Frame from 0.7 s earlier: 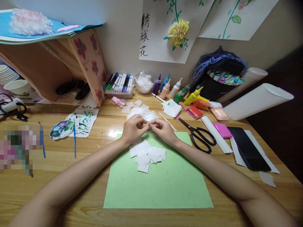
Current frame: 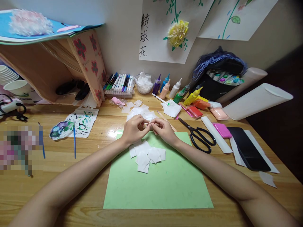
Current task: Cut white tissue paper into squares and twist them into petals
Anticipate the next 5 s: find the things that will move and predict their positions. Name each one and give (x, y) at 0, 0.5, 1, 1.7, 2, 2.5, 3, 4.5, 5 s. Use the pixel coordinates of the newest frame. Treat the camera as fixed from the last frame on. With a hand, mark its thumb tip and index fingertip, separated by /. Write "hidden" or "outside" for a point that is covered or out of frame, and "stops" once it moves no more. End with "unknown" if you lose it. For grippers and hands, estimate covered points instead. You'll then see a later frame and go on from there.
white tissue square: hidden hidden hidden hidden hidden (138, 136) (147, 123) (150, 124) (157, 117)
left hand: (150, 125)/(149, 126) (145, 119)/(144, 122) (136, 112)/(136, 115) (147, 119)/(148, 122) (139, 112)/(140, 114) (127, 111)/(128, 107) (141, 116)/(144, 117) (151, 123)/(149, 126) (147, 127)/(142, 132)
right hand: (150, 124)/(150, 127) (150, 125)/(151, 128) (152, 125)/(151, 127) (150, 122)/(152, 121) (150, 121)/(152, 125) (139, 141)/(139, 139) (151, 123)/(152, 125) (151, 123)/(149, 126) (160, 114)/(159, 121)

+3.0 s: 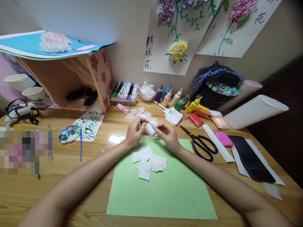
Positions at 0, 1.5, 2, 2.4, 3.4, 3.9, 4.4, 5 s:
white tissue square: (151, 129) (154, 130) (161, 124) (155, 129) stops
left hand: (146, 122)/(148, 123) (154, 129)/(152, 132) (151, 133)/(146, 138) (153, 128)/(150, 129) (151, 128)/(149, 130) (151, 129)/(149, 131) (152, 129)/(150, 129) (153, 131)/(154, 128)
right hand: (155, 129)/(156, 131) (154, 129)/(152, 132) (163, 121)/(162, 127) (156, 126)/(154, 134) (153, 128)/(150, 132) (153, 128)/(150, 132) stops

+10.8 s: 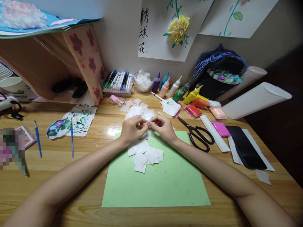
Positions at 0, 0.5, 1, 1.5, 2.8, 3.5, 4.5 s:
left hand: (147, 124)/(147, 125) (148, 124)/(149, 124) (149, 124)/(149, 124) (149, 125)/(150, 124) (146, 121)/(144, 123) (145, 122)/(143, 124) (145, 117)/(141, 126)
right hand: (148, 123)/(150, 124) (149, 122)/(151, 122) (149, 122)/(151, 122) (149, 122)/(151, 123) (152, 120)/(154, 121) (150, 120)/(152, 123) (154, 117)/(157, 122)

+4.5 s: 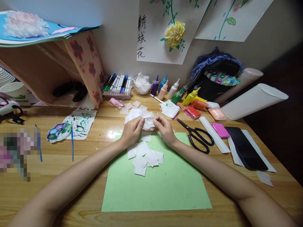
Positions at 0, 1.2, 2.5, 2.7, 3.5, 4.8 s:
left hand: (144, 120)/(140, 128) (148, 125)/(146, 126) (145, 121)/(144, 126) (145, 120)/(143, 125) (148, 125)/(147, 124) (147, 124)/(146, 127)
right hand: (153, 119)/(157, 124) (152, 120)/(151, 131) (147, 124)/(148, 124) (149, 122)/(150, 128) (150, 121)/(150, 129) (149, 125)/(147, 128)

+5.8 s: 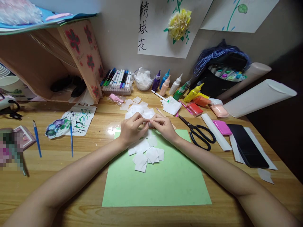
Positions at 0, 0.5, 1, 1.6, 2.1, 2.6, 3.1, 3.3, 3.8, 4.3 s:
left hand: (147, 122)/(148, 121) (142, 118)/(141, 119) (147, 121)/(144, 124) (148, 123)/(144, 126) (145, 119)/(142, 124) (142, 116)/(140, 122) (135, 111)/(131, 107) (132, 112)/(130, 106) (141, 118)/(143, 118) (144, 123)/(147, 125)
right hand: (149, 121)/(147, 127) (152, 119)/(149, 122) (150, 124)/(149, 127) (150, 121)/(155, 127) (153, 117)/(155, 125) (156, 114)/(157, 122) (155, 115)/(156, 113) (149, 132)/(149, 130) (151, 135)/(150, 134) (155, 135)/(155, 135)

